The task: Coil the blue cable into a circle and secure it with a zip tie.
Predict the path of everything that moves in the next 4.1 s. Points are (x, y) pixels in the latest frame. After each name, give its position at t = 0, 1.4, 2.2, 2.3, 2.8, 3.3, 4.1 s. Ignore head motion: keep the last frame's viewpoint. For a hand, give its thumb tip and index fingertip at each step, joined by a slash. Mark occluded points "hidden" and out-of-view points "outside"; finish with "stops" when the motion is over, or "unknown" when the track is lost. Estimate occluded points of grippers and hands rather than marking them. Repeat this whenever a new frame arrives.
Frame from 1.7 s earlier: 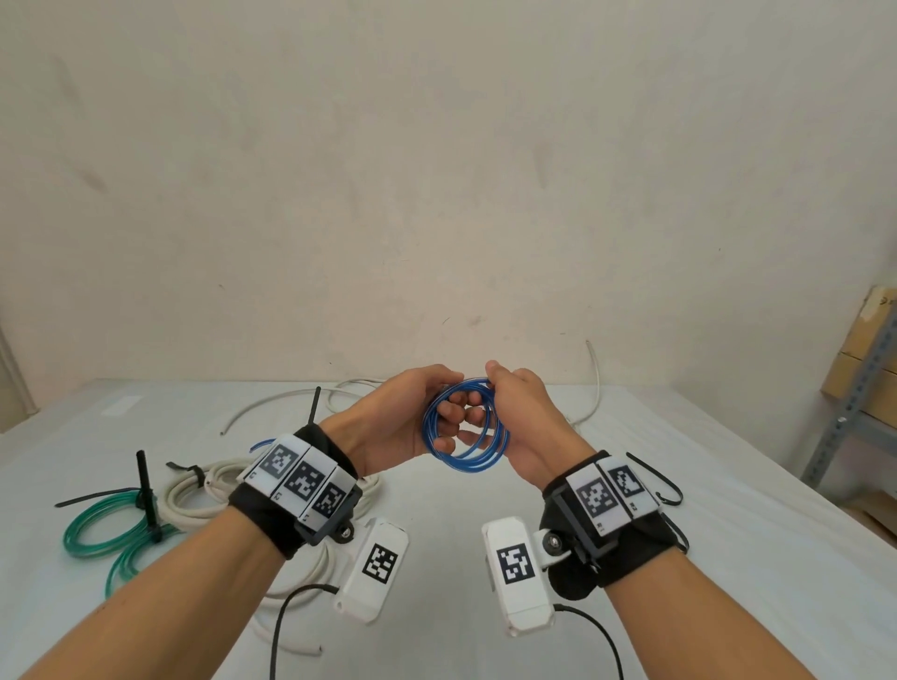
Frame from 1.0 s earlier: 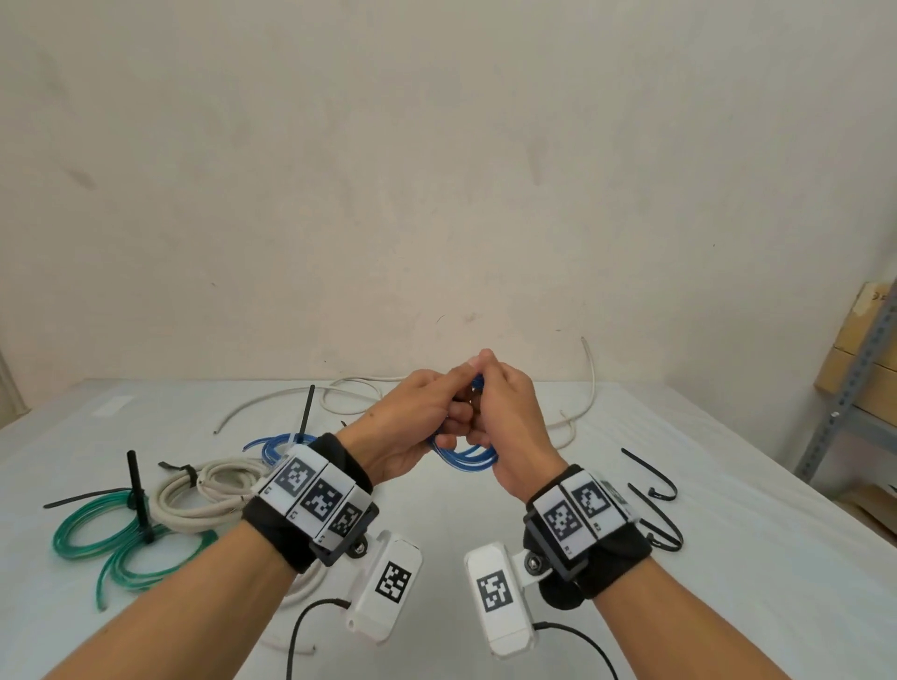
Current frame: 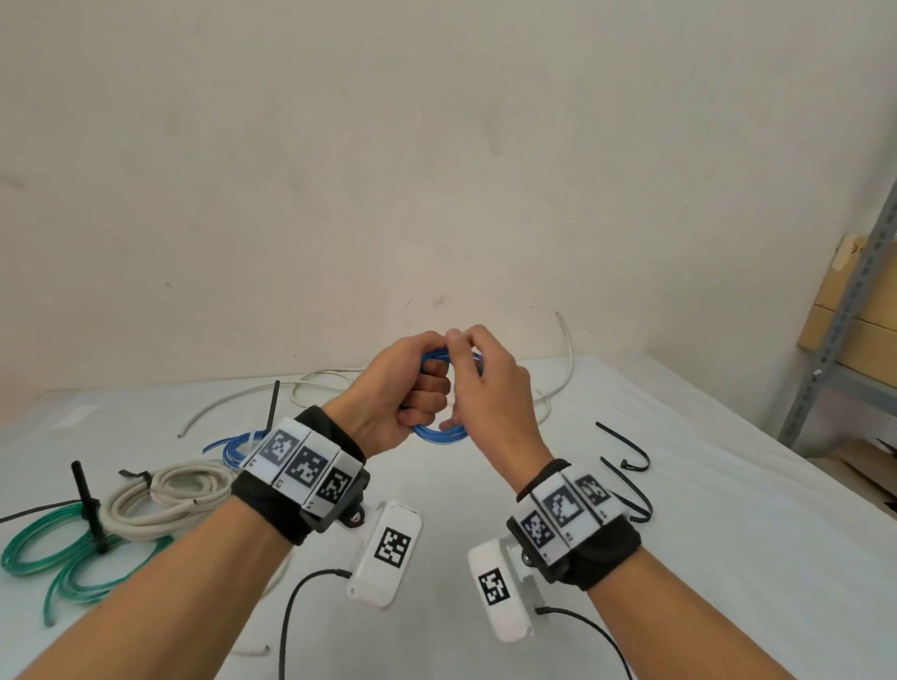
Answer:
blue cable coil: (444, 397) (419, 421) (437, 423) (431, 421) (393, 407) (396, 396) (403, 404)
black zip tie: (626, 503) hidden (539, 472) (515, 450) (435, 368) (396, 356) (386, 348)
left hand: (450, 345)/(422, 363) (404, 378)/(394, 400) (421, 385)/(410, 405) (415, 384)/(406, 403) (375, 371)/(368, 392) (370, 354)/(372, 384) (392, 360)/(384, 388)
right hand: (454, 331)/(452, 363) (440, 378)/(441, 410) (531, 431)/(520, 435) (514, 410)/(508, 411) (451, 338)/(457, 330) (401, 367)/(410, 365) (392, 377)/(409, 379)

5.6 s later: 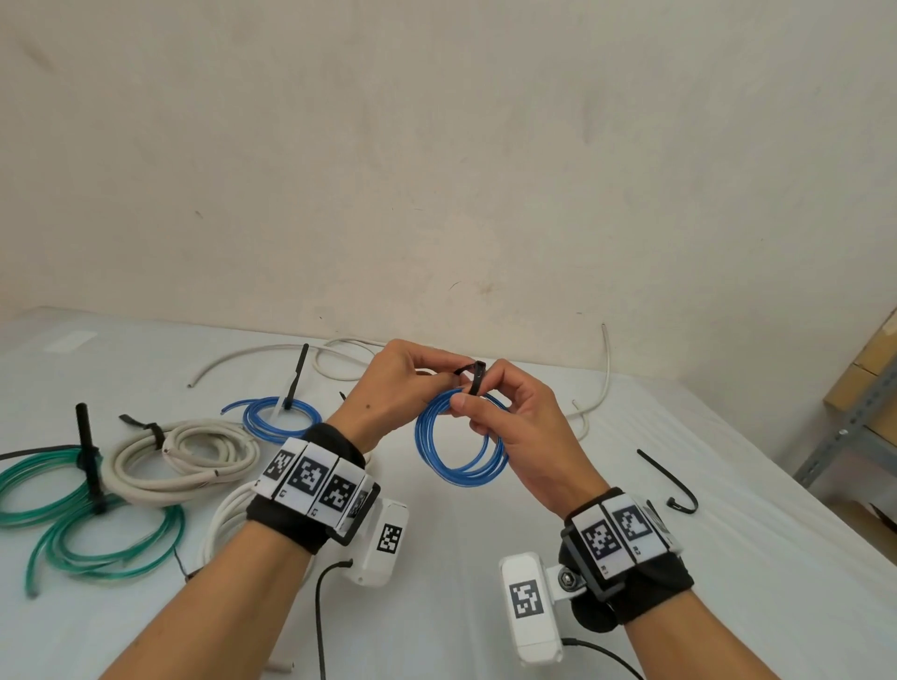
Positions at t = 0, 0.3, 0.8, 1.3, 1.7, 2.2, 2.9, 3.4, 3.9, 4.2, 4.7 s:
blue cable coil: (461, 437) (461, 438) (470, 444) (466, 444) (463, 450) (465, 439) (454, 427) stops
black zip tie: (476, 376) (477, 376) (484, 386) (475, 386) (472, 389) (471, 382) (450, 368) (445, 361) (447, 359) (440, 358) (439, 350)
left hand: (460, 377)/(476, 368) (460, 378)/(476, 368) (490, 359)/(496, 380) (486, 363)/(493, 372) (472, 371)/(489, 362) (477, 364)/(484, 355) (444, 333)/(454, 329) (441, 345)/(447, 334) (443, 329)/(448, 332) (439, 320)/(442, 326) (440, 311)/(437, 313)
right hand: (456, 400)/(478, 405) (457, 401)/(479, 407) (463, 410)/(477, 413) (460, 411)/(476, 416) (457, 418)/(478, 420) (460, 405)/(468, 406) (473, 390)/(462, 377) (462, 381)/(453, 374) (463, 380)/(450, 372) (452, 381)/(452, 378) (459, 382)/(459, 380)

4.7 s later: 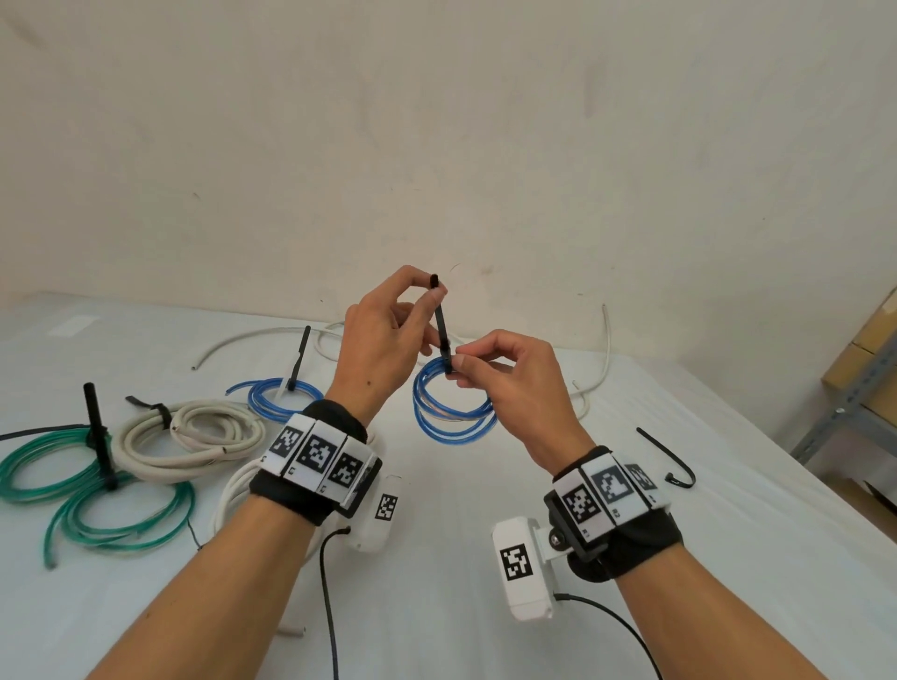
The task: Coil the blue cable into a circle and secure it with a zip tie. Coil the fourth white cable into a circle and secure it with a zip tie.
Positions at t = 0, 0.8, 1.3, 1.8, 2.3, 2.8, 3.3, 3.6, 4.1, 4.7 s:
blue cable coil: (454, 401) (459, 375) (465, 386) (458, 386) (460, 387) (458, 385) (449, 360) (417, 370) (427, 471) (373, 508)
black zip tie: (442, 328) (472, 322) (494, 320) (494, 313) (492, 308) (482, 308) (460, 293) (441, 320) (433, 421) (382, 451)
left hand: (441, 288)/(439, 291) (462, 318)/(482, 327) (472, 342)/(486, 329) (471, 339)/(477, 334) (479, 344)/(480, 339) (476, 340)/(481, 339) (454, 313)/(459, 311) (416, 333)/(409, 332) (366, 378)/(377, 388) (393, 340)/(405, 354)
right hand: (461, 359)/(461, 358) (480, 339)/(486, 342) (492, 322)/(487, 338) (493, 316)/(491, 338) (492, 318)/(485, 330) (483, 320)/(479, 331) (469, 306)/(471, 304) (449, 354)/(435, 365) (448, 450)/(452, 466) (418, 457)/(418, 463)

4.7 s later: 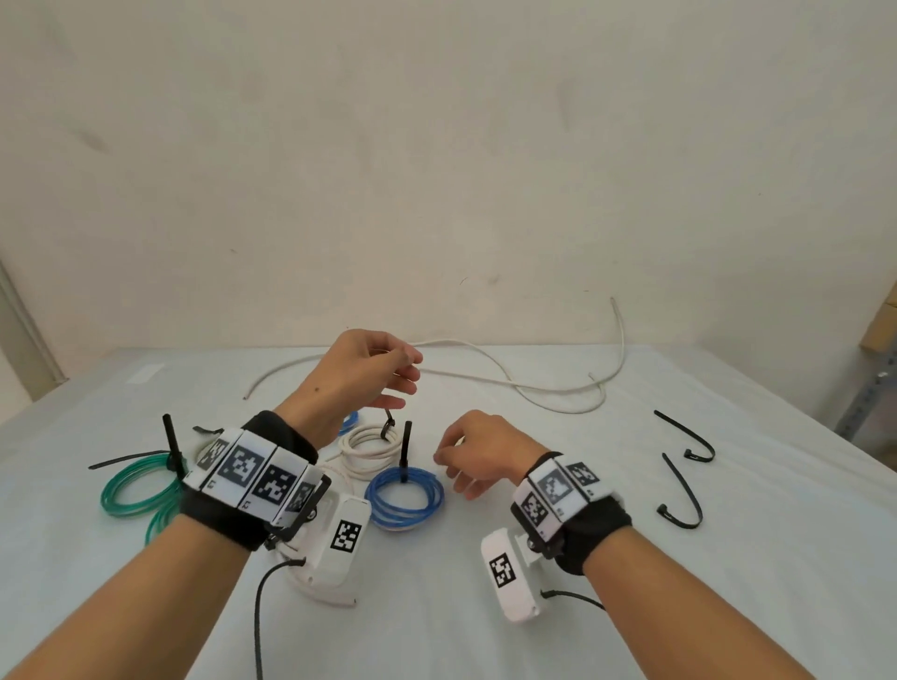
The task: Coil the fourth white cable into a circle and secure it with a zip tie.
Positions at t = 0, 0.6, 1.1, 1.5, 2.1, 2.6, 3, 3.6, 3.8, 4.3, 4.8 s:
white cable: (533, 388) (528, 386) (490, 331) (465, 341) (462, 382) (479, 350) (472, 342) (453, 302) (456, 303) (436, 311) (446, 321)
left hand: (407, 351)/(418, 362) (445, 339)/(454, 350) (471, 315)/(463, 344) (436, 329)/(444, 332) (411, 295)/(423, 299) (464, 290)/(484, 300) (466, 280)/(481, 313) (424, 299)/(423, 285) (423, 311)/(423, 292) (395, 297)/(394, 292) (404, 293)/(408, 304)
right hand: (443, 454)/(444, 460) (546, 392)/(540, 387) (498, 331)/(493, 331) (545, 319)/(554, 314) (520, 341)/(505, 354) (468, 295)/(477, 305) (481, 282)/(492, 278) (432, 339)/(460, 346) (439, 332)/(483, 338) (452, 387)/(470, 394) (461, 366)/(465, 378)

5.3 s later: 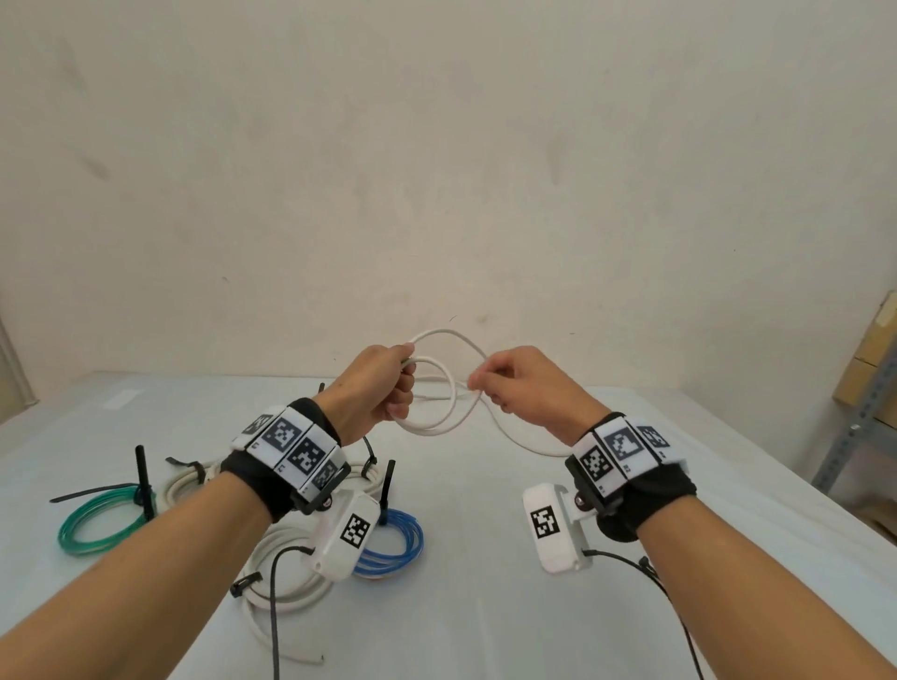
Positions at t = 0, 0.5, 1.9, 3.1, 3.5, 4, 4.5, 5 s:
white cable: (439, 386) (444, 403) (450, 416) (455, 418) (450, 419) (448, 397) (465, 374) (492, 322)
left hand: (408, 350)/(408, 369) (435, 370)/(423, 375) (463, 371)/(436, 393) (445, 372)/(463, 410) (442, 382)/(442, 413) (445, 349)/(439, 376) (450, 327)/(445, 352) (462, 372)/(480, 416)
right hand: (472, 379)/(471, 389) (453, 370)/(457, 377) (484, 387)/(471, 376) (471, 399)/(457, 411) (464, 391)/(475, 366) (466, 367)/(472, 374) (482, 334)/(469, 348) (529, 295)/(517, 307)

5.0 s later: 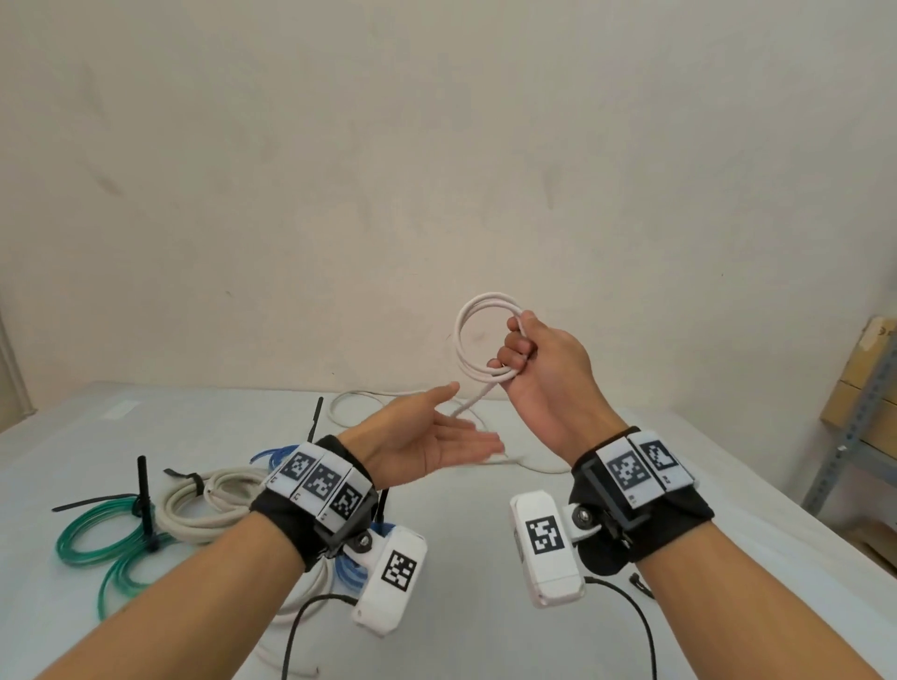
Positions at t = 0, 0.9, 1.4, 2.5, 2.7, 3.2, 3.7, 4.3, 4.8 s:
white cable: (489, 341) (483, 412) (474, 425) (468, 413) (471, 413) (463, 417) (466, 397) (505, 378) (489, 379)
left hand: (459, 388)/(476, 432) (472, 367)/(481, 392) (473, 398)/(480, 409) (466, 375)/(474, 375) (470, 375)/(476, 372) (473, 364)/(476, 377) (465, 341)/(463, 359) (493, 461)/(471, 464) (444, 364)/(447, 380)
right hand: (525, 316)/(513, 328) (494, 372)/(486, 396) (487, 397)/(480, 392) (482, 383)/(471, 399) (485, 379)/(475, 398) (480, 382)/(471, 393) (470, 365)/(465, 375) (530, 334)/(529, 361) (519, 336)/(517, 364)

